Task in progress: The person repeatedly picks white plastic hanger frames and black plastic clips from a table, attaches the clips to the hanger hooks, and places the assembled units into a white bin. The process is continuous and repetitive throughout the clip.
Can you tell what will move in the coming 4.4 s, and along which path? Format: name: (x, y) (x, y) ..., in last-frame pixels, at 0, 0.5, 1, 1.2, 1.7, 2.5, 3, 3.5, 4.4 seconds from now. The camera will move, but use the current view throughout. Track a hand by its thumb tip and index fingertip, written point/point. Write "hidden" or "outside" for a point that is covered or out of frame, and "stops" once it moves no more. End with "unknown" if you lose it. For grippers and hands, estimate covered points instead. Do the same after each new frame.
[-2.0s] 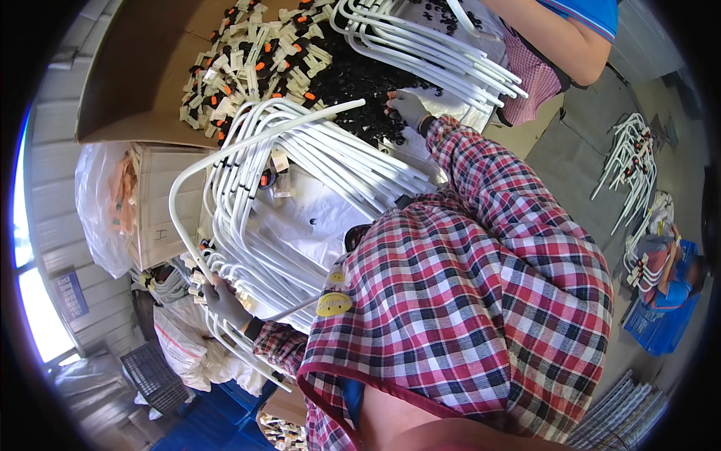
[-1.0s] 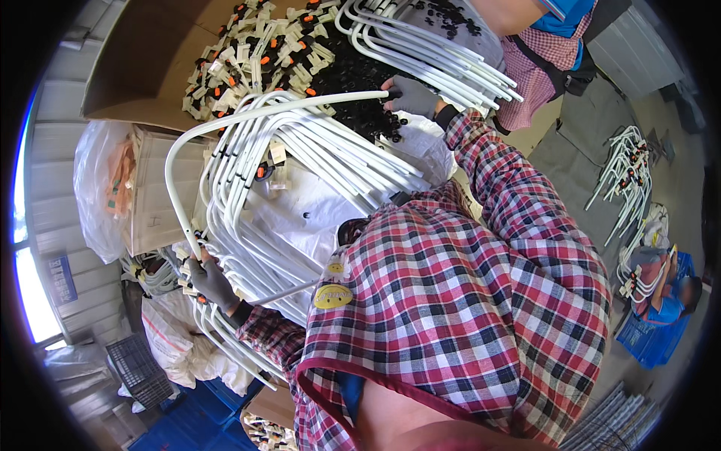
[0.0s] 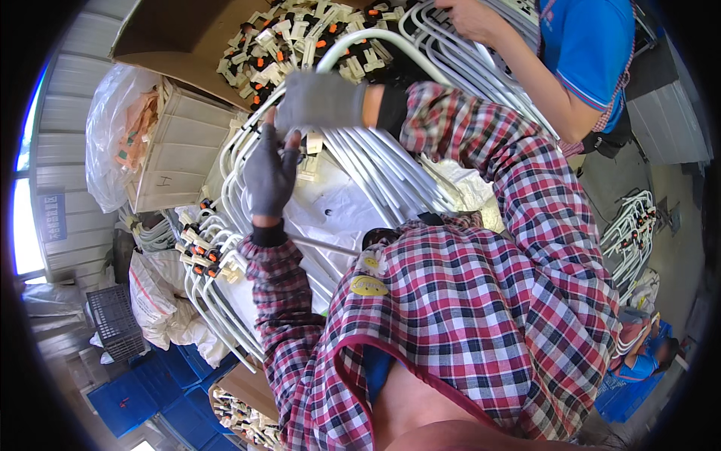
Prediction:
white U-shaped tube frame: (295, 104) (243, 197) (221, 227) (210, 230) (209, 209) (290, 121) (225, 200) (210, 220) (211, 198)
cream clip with black and orange hub: hidden hidden (379, 78) (389, 95) (429, 100) (296, 111) (223, 224) (213, 248) (205, 226)
small black plastic ring: hidden hidden hidden hidden hidden hidden hidden (417, 105) (437, 120)
left hand: (295, 137)/(273, 112) (254, 226)/(242, 215) (231, 250)/(230, 245) (224, 254)/(223, 249) (220, 230)/(219, 224) (312, 123)/(299, 100) (233, 219)/(228, 217) (221, 243)/(214, 237) (218, 220)/(210, 208)
right hand: (291, 110)/(289, 100) (338, 35)/(320, 30) (391, 85)/(391, 74) (398, 80)/(406, 72) (427, 67)/(418, 73) (313, 111)/(279, 86) (421, 90)/(422, 77) (415, 108)/(418, 102) (437, 119)/(426, 120)

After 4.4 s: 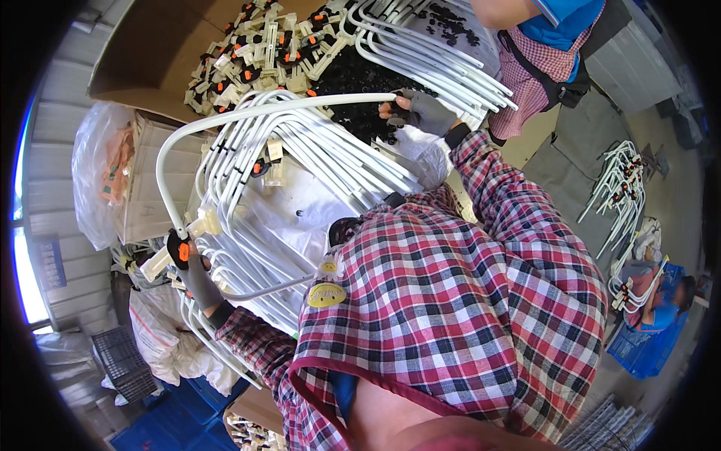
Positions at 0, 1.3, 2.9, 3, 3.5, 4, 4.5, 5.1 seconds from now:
white U-shaped tube frame: (177, 221) (266, 144) (277, 113) (277, 114) (278, 119) (279, 123) (272, 106) (188, 416)
cream clip with black and orange hub: (179, 250) (258, 132) (274, 99) (273, 98) (275, 102) (280, 106) (271, 87) (229, 204)
small black plastic ring: (398, 98) hidden (288, 91) (287, 91) (284, 98) (282, 108) hidden hidden
left hand: (190, 242)/(181, 232) (256, 169)/(264, 123) (264, 123)/(279, 85) (265, 123)/(278, 85) (265, 129)/(274, 90) (270, 137)/(276, 102) (251, 194)/(237, 172) (242, 258)/(202, 267)
right hand: (397, 97)/(386, 101) (291, 115)/(289, 91) (300, 87)/(287, 74) (300, 89)/(286, 77) (296, 99)/(281, 84) (285, 108)/(271, 77) (389, 73)/(398, 53) (331, 242)/(311, 234)

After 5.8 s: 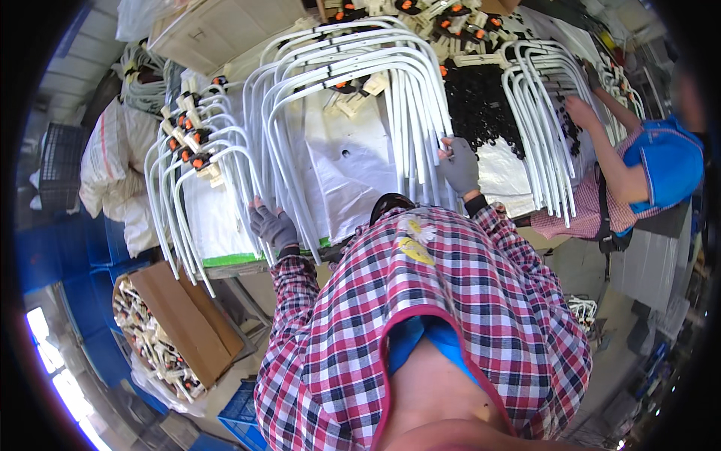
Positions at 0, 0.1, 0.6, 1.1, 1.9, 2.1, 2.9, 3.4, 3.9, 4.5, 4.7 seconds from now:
white U-shaped tube frame: (344, 77) (345, 75) (347, 74) (258, 25) (231, 93) (194, 129) (176, 149) (213, 100) (209, 105) (351, 54) (326, 64)
left hand: (276, 209)/(257, 196) (281, 204)/(261, 191) (283, 168)/(272, 167) (212, 175)/(198, 166) (254, 106)/(254, 94) (217, 147)/(215, 137) (199, 169)/(193, 157) (229, 116)/(223, 105) (227, 120)/(224, 108) (382, 61)/(377, 41) (342, 70)/(339, 57)
right hand: (441, 151)/(446, 140) (444, 147)/(452, 133) (436, 153)/(458, 133) (453, 117)/(444, 118) (483, 119)/(486, 116) (474, 119)/(479, 115) (466, 119)/(468, 111) (483, 122)/(482, 117) (475, 125)/(479, 113) (391, 52)/(386, 38) (430, 49)/(432, 34)

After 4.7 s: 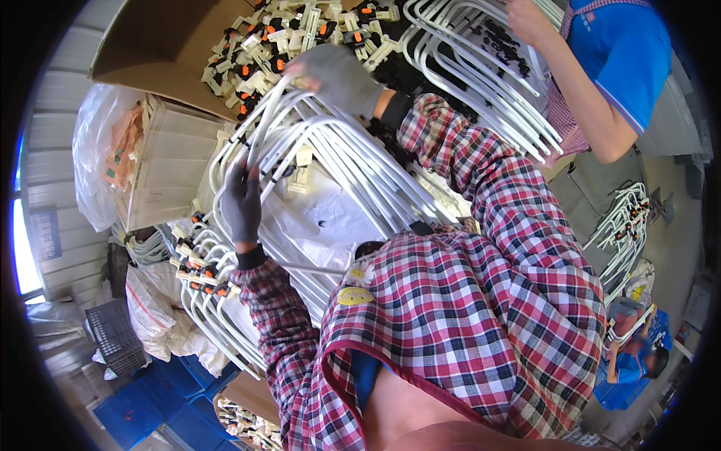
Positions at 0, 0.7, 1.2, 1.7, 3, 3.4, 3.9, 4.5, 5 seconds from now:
white U-shaped tube frame: (255, 147) (197, 239) (198, 225) (264, 148) (195, 221) (201, 212) (259, 148) (349, 131) (324, 128)
cream clip with black and orange hub: hidden (417, 99) (404, 107) (270, 110) (193, 243) (192, 225) (243, 151) (343, 115) (302, 134)
small black plastic ring: hidden hidden hidden hidden (411, 116) (386, 110) (301, 76) hidden hidden
left hand: (256, 170)/(248, 158) (210, 258)/(206, 252) (206, 242)/(204, 235) (271, 162)/(249, 140) (206, 246)/(206, 248) (208, 230)/(199, 210) (257, 175)/(257, 143) (353, 149)/(355, 97) (332, 165)/(321, 94)
right hand: (309, 95)/(300, 81) (426, 63)/(418, 63) (402, 74)/(390, 81) (277, 128)/(252, 105) (404, 127)/(403, 125) (375, 129)/(383, 119) (298, 95)/(306, 75) (387, 110)/(394, 80) (429, 156)/(436, 153)

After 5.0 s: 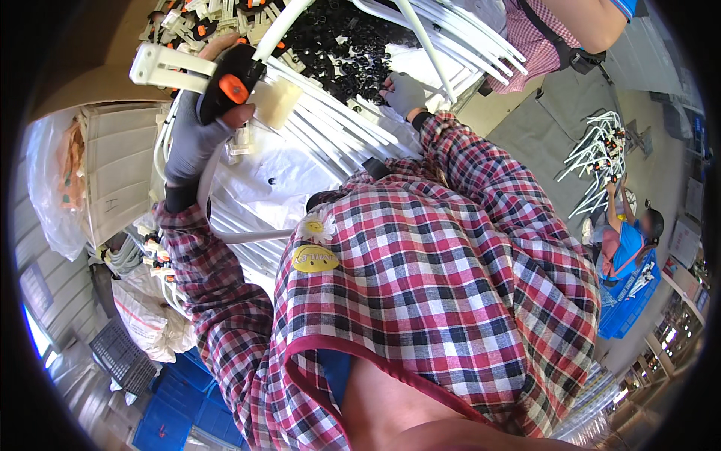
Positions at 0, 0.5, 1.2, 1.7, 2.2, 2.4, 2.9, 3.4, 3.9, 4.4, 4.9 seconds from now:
white U-shaped tube frame: (252, 73) (244, 73) (206, 105) (208, 110) (208, 102) (183, 111) (191, 420) (192, 299) (194, 292) (194, 292) hidden
cream clip with black and orange hub: (229, 86) (222, 88) (184, 100) (183, 109) (189, 101) (164, 121) (173, 258) (189, 312) (194, 306) stops
white U-shaped tube frame: hidden hidden hidden hidden hidden hidden (187, 191) (187, 191) (203, 140) (166, 173) (174, 129)
left hand: (260, 105)/(239, 37) (241, 115)/(229, 59) (205, 111)/(213, 77) (209, 123)/(209, 75) (213, 143)/(199, 108) (224, 189)/(206, 174) (204, 231)/(163, 252) (262, 266)/(250, 267) (256, 268)/(244, 275) (184, 232)/(155, 244) (178, 142)/(179, 134)
right hand: (383, 92)/(390, 87) (384, 81)/(391, 79) (253, 58)/(240, 48) (229, 77)/(215, 60) (268, 32)/(260, 6) (371, 54)/(381, 48) (292, 203)/(278, 194) (352, 117)/(352, 111) (359, 100)/(360, 85) (364, 55)/(372, 78) (387, 21)/(385, 32)

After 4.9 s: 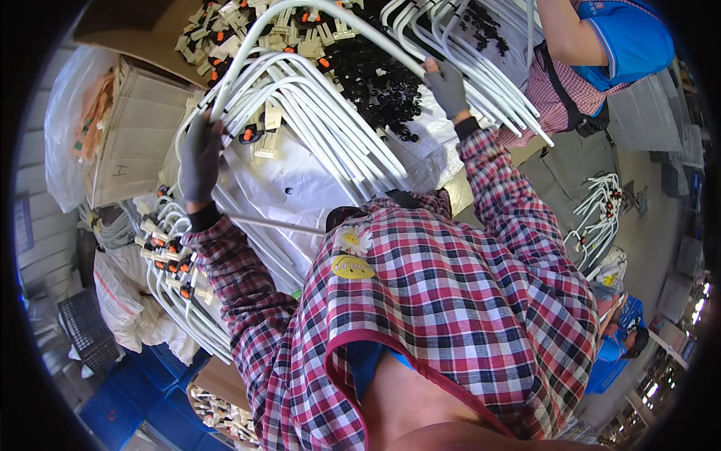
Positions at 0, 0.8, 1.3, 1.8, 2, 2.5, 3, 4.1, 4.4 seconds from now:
white U-shaped tube frame: (219, 110) (164, 213) (164, 197) (166, 199) (166, 207) (248, 97) (196, 150) (171, 142) (170, 143)
cream clip with black and orange hub: hidden hidden hidden hidden hidden hidden (323, 9) (416, 91) (427, 80)
small black plastic ring: hidden (379, 76) (406, 82) (417, 92) (414, 93) hidden hidden hidden hidden
left hand: (217, 125)/(218, 118) (177, 233)/(179, 229) (181, 210)/(179, 214) (187, 212)/(186, 216) (186, 213)/(186, 214) (270, 115)/(228, 79) (197, 167)/(191, 155) (170, 166)/(174, 161) (168, 161)/(171, 155)
right hand: (424, 63)/(419, 73) (381, 81)/(373, 83) (402, 94)/(398, 94) (410, 106)/(416, 99) (407, 114)/(415, 111) (276, 51)/(281, 36) (314, 11)/(320, 4) (425, 105)/(417, 97) (418, 96)/(413, 89)

